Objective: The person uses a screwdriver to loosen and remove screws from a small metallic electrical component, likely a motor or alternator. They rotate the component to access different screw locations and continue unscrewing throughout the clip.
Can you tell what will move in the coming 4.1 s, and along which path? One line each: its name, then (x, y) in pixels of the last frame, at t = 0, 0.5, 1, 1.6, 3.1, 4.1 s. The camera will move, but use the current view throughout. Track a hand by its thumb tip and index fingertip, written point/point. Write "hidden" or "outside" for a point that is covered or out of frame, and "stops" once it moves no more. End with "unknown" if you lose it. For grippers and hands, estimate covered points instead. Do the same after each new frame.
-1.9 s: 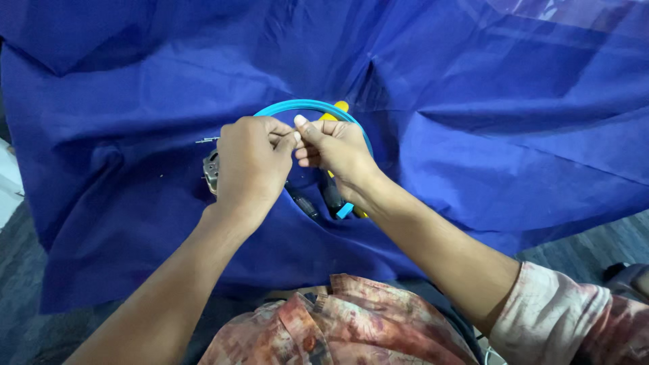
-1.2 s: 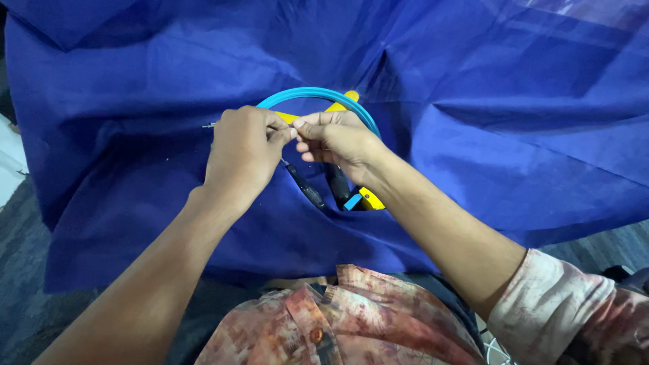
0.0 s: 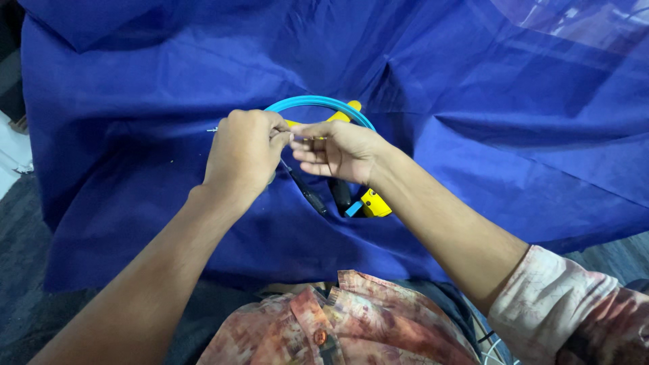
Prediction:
long thin metal bolt: (291, 131) (292, 134) (291, 139) (290, 141) (274, 145) (276, 138)
left hand: (285, 131)/(285, 127) (286, 136)/(286, 129) (287, 140)/(284, 135) (287, 143)/(286, 134) (264, 143)/(265, 141) (272, 143)/(269, 137)
right hand: (302, 131)/(296, 137) (304, 129)/(296, 136) (299, 128)/(298, 145) (290, 137)/(290, 148) (278, 138)/(275, 148) (279, 131)/(278, 146)

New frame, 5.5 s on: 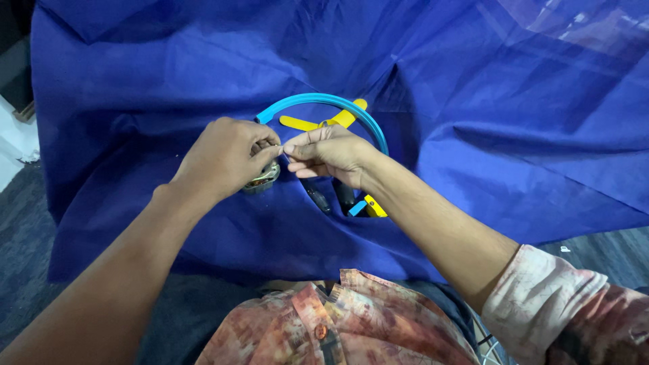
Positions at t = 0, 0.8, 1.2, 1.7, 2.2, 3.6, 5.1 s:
long thin metal bolt: (283, 148) (283, 146) (279, 144) (283, 143) (287, 137) (263, 148) (250, 181)
left hand: (278, 152)/(276, 145) (275, 151)/(271, 146) (271, 144)/(274, 148) (275, 146)/(270, 145) (200, 157)/(198, 156) (239, 166)/(236, 167) (240, 177)/(238, 166)
right hand: (289, 145)/(284, 150) (288, 132)/(288, 154) (287, 140)/(281, 142) (286, 131)/(288, 149) (291, 131)/(292, 139) (269, 148)/(267, 156) (258, 185)/(257, 180)

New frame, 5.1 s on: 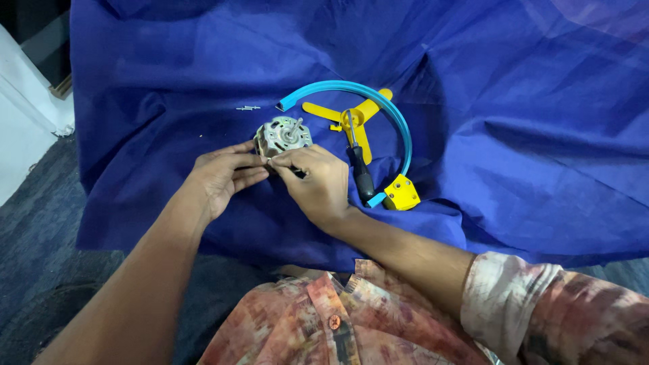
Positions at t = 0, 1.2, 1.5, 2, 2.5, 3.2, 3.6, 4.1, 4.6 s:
small metal electric motor: (282, 143) (286, 135) (290, 133) (295, 130) (296, 127) (297, 128) (295, 127) (296, 123) (300, 120)
long thin metal bolt: (271, 162) (283, 136) (291, 129) stops
left hand: (260, 158)/(259, 147) (272, 133)/(268, 138) (275, 125)/(277, 133) (283, 127)/(282, 124) (288, 143)/(285, 130) (296, 145)/(279, 150) (302, 143)/(285, 141) stops
right hand: (278, 166)/(277, 161) (291, 138)/(291, 127) (297, 130)/(293, 121) (299, 129)/(296, 119) stops

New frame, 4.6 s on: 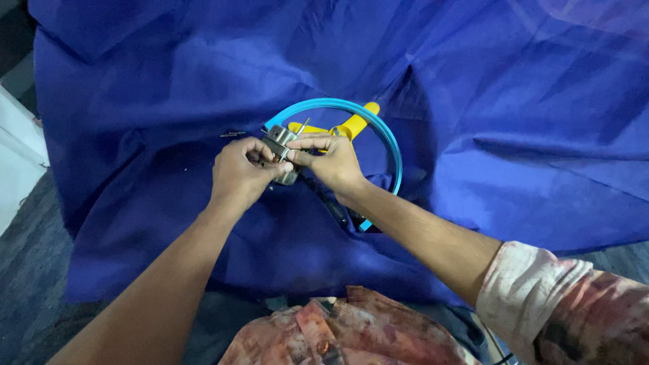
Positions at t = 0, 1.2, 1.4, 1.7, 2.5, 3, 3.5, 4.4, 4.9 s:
small metal electric motor: (282, 152) (272, 153) (269, 153) (270, 158) (273, 155) (275, 156) (274, 160) (268, 162) (267, 163)
long thin metal bolt: (283, 155) (273, 162) (268, 164) (269, 159) (274, 159) (277, 157) (276, 162) (273, 175) (270, 171)
left hand: (289, 171)/(270, 166) (276, 177)/(271, 165) (263, 179)/(265, 170) (265, 173)/(260, 142) (267, 170)/(263, 161) (264, 171)/(267, 165) (265, 178)/(269, 170) (270, 194)/(270, 184) (266, 183)/(264, 167)
right hand: (291, 157)/(288, 146) (281, 166)/(277, 153) (277, 168)/(272, 155) (277, 159)/(270, 146) (280, 158)/(274, 146) (283, 156)/(278, 146) (284, 162)/(278, 152) (280, 177)/(275, 166) (278, 178)/(271, 168)

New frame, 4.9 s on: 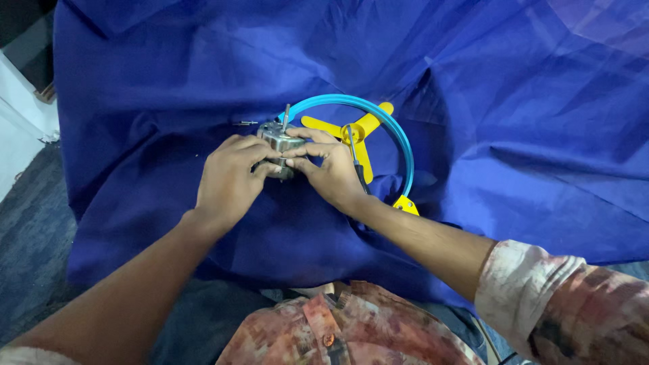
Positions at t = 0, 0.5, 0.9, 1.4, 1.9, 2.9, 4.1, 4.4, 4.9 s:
small metal electric motor: (279, 149) (284, 142) (283, 133) (287, 114) (295, 121) (272, 175) (285, 200) (290, 196) (279, 183)
long thin metal bolt: (281, 157) (284, 142) hidden hidden hidden (289, 126) (288, 128) (305, 125) (291, 164)
left hand: (277, 169)/(276, 153) (279, 142)/(277, 126) (286, 137)/(275, 97) (293, 67)/(278, 77) (294, 124)/(289, 116) (279, 208)/(272, 153) (276, 220)/(286, 175) (277, 214)/(292, 174) (282, 207)/(277, 163)
right hand: (289, 165)/(283, 154) (286, 173)/(288, 127) (279, 164)/(287, 111) (291, 116)/(287, 93) (314, 96)/(294, 117) (283, 206)/(268, 156) (304, 135)/(293, 124) (302, 132)/(298, 119) (293, 156)/(291, 152)

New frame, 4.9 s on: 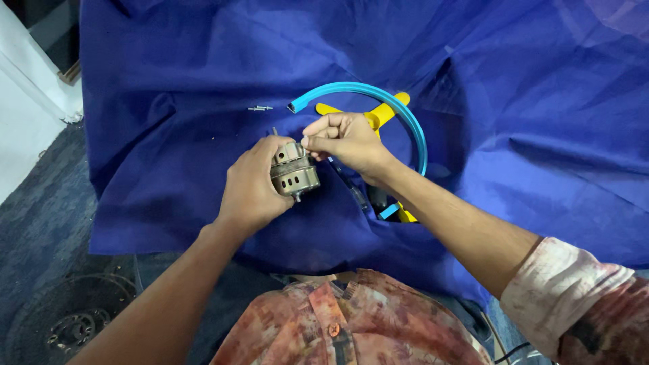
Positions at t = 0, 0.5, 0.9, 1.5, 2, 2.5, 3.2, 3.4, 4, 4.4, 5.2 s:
small metal electric motor: (291, 169) (290, 166) (286, 160) (240, 114) (245, 125) (234, 131) (267, 148) (289, 154) (294, 161) stops
tiny metal nut: (294, 165) (294, 165) (294, 165) (294, 165) (294, 165) (297, 150) (302, 130) (302, 136) hidden hidden hidden
left hand: (293, 194)/(289, 148) (294, 196)/(287, 148) (291, 189)/(285, 127) (252, 149)/(243, 84) (261, 155)/(247, 102) (252, 154)/(220, 108) (286, 167)/(256, 128) (306, 174)/(277, 134) (307, 184)/(290, 140) (302, 195)/(296, 144) (304, 193)/(296, 144)
right hand: (306, 142)/(304, 138) (302, 146)/(298, 150) (312, 181)/(294, 149) (248, 128)/(248, 75) (255, 154)/(256, 103) (285, 157)/(285, 154) (306, 138)/(304, 130) (306, 145)/(304, 136) (306, 155)/(306, 150) (312, 162)/(311, 156) (315, 156)/(313, 154)

